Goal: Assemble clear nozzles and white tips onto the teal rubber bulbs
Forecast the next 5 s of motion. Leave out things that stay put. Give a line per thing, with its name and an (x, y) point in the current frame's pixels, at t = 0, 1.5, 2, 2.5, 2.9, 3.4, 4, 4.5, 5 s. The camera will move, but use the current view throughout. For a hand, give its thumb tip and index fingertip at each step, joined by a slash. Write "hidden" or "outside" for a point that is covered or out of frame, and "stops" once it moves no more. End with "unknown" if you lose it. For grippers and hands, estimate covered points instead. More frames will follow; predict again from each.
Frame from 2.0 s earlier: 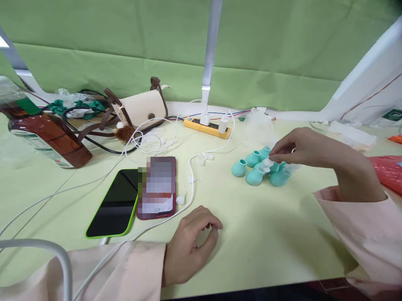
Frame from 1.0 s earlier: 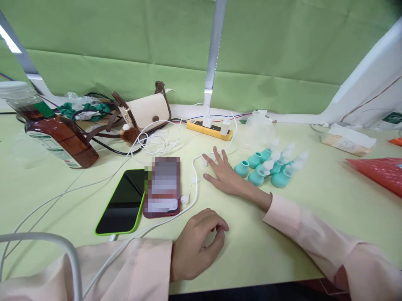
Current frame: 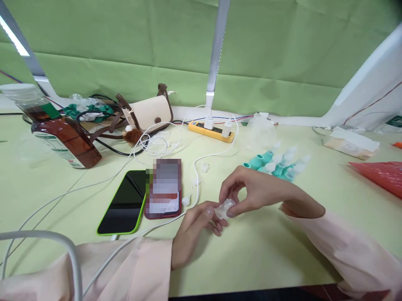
clear plastic nozzle: (224, 209) (215, 204) (216, 204) (217, 205) (216, 207) (217, 209) (217, 212) (219, 217) (216, 209)
left hand: (214, 203)/(225, 211) (221, 207)/(223, 217) (221, 207)/(224, 216) (222, 208)/(226, 219) (223, 210)/(230, 221) (226, 215)/(231, 226) (228, 217)/(233, 228) (231, 225)/(227, 235) (228, 217)/(222, 220)
right hand: (231, 214)/(222, 209) (223, 190)/(222, 197) (224, 203)/(224, 213) (223, 209)/(223, 210) (221, 211)/(219, 210) (221, 219)/(221, 212) (221, 201)/(219, 204) (227, 193)/(221, 188) (231, 180)/(227, 165)

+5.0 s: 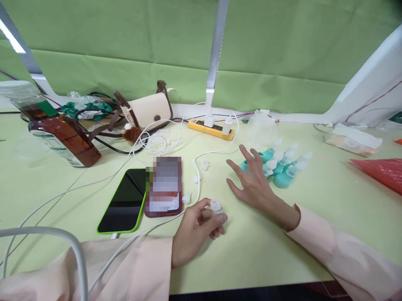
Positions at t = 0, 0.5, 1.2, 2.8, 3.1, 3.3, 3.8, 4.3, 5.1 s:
teal rubber bulb: (243, 167) (243, 167) (230, 192) (233, 223) (232, 221) (232, 225) (230, 225) (222, 210) (213, 232)
clear plastic nozzle: (216, 207) (218, 212) (210, 212) (212, 222) (213, 223) (212, 223) (211, 224) (213, 199) (227, 221)
left hand: (228, 214)/(222, 218) (230, 221)/(227, 222) (208, 196)/(208, 223) (206, 214)/(211, 217) (208, 210)/(210, 223) (206, 207)/(210, 223) (208, 209)/(209, 222) (217, 209)/(214, 204) (225, 236)/(222, 224)
right hand: (231, 177)/(227, 163) (237, 175)/(228, 162) (222, 201)/(221, 186) (218, 231)/(220, 226) (216, 235)/(221, 228) (220, 238)/(219, 221) (218, 235)/(216, 223) (219, 223)/(215, 205) (203, 186)/(201, 187)

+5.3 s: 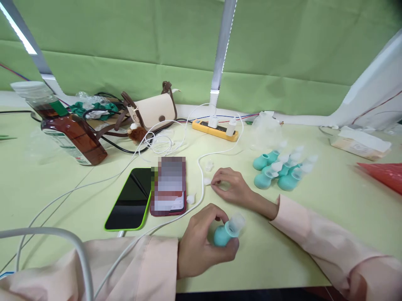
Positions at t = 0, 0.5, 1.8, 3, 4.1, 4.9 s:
teal rubber bulb: (222, 236) (211, 222) (211, 226) (211, 228) (237, 173) (249, 160)
clear plastic nozzle: (235, 225) (228, 212) (228, 217) (225, 218) (245, 166) (256, 152)
white silicone tip: (207, 181) (240, 197) (239, 208) (234, 213) (252, 160) (260, 146)
left hand: (232, 240)/(229, 228) (227, 220)/(224, 209) (230, 221)/(229, 223) (230, 226)/(232, 216) (220, 239)/(226, 262) (214, 245)/(220, 259)
right hand: (213, 184)/(212, 187) (243, 192)/(248, 190) (249, 218)/(240, 213) (240, 222)/(239, 221) (252, 160)/(255, 160) (263, 145)/(262, 145)

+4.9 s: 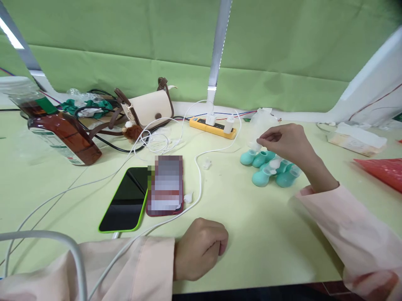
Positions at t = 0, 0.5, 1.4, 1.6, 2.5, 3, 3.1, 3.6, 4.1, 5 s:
clear plastic nozzle: (207, 164) (207, 164) (207, 164) (207, 164) (220, 197) (230, 231) (233, 234) (219, 209) (218, 209) (223, 209)
left hand: (212, 244)/(217, 259) (215, 239)/(221, 260) (219, 235)/(229, 238) (228, 231)/(228, 212) (222, 213)/(221, 196) (231, 237)/(236, 223) (231, 241)/(241, 226) (225, 214)/(224, 207) (224, 216)/(222, 209) (226, 218)/(226, 205)
right hand: (261, 142)/(260, 143) (259, 138)/(259, 130) (266, 158)/(264, 160) (262, 150)/(262, 150) (217, 188)/(216, 178) (222, 180)/(221, 174) (223, 180)/(219, 173) (232, 202)/(230, 204) (228, 211)/(226, 206) (228, 219)/(225, 210)

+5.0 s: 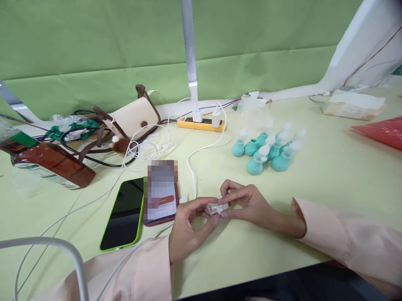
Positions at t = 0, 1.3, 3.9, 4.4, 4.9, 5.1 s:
teal rubber bulb: (251, 148) (251, 148) hidden (234, 141) (218, 198) (222, 204)
clear plastic nozzle: (217, 208) (218, 213) (218, 221) (208, 208) (202, 197) (202, 199)
left hand: (220, 217)/(220, 203) (219, 220)/(219, 204) (225, 228)/(224, 221) (214, 213)/(213, 203) (202, 203)/(195, 188) (200, 206)/(194, 196)
right hand: (222, 218)/(218, 208) (227, 228)/(217, 208) unknown

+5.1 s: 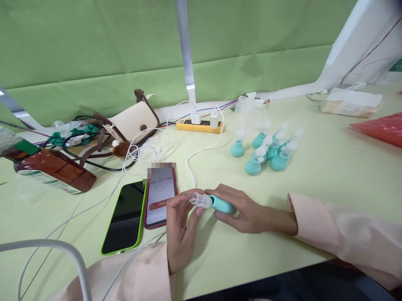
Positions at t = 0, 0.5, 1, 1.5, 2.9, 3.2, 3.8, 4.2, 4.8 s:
teal rubber bulb: (222, 205) (226, 212) (234, 208) (231, 219) (221, 220) (221, 223) (237, 190) (235, 197) (245, 193)
clear plastic nozzle: (202, 201) (204, 201) (208, 206) (205, 213) (204, 223) (203, 223) (218, 184) (215, 191) (232, 186)
white silicone tip: (183, 204) (183, 204) (183, 204) (183, 204) (183, 204) (183, 204) hidden hidden (214, 179)
left hand: (199, 208)/(193, 198) (203, 207)/(200, 195) (205, 205)/(202, 206) (194, 204)/(202, 213) (197, 212)/(203, 225) (197, 210)/(202, 223) (191, 195)/(197, 192) (189, 196)/(185, 206) (212, 176)/(214, 176)
right hand: (218, 215)/(205, 195) (220, 220)/(217, 202) (225, 213)/(222, 204) (220, 226)/(220, 216) (210, 237)/(212, 219) (212, 235)/(212, 217) (224, 193)/(231, 184) (223, 201)/(228, 191) (236, 197)/(236, 183)

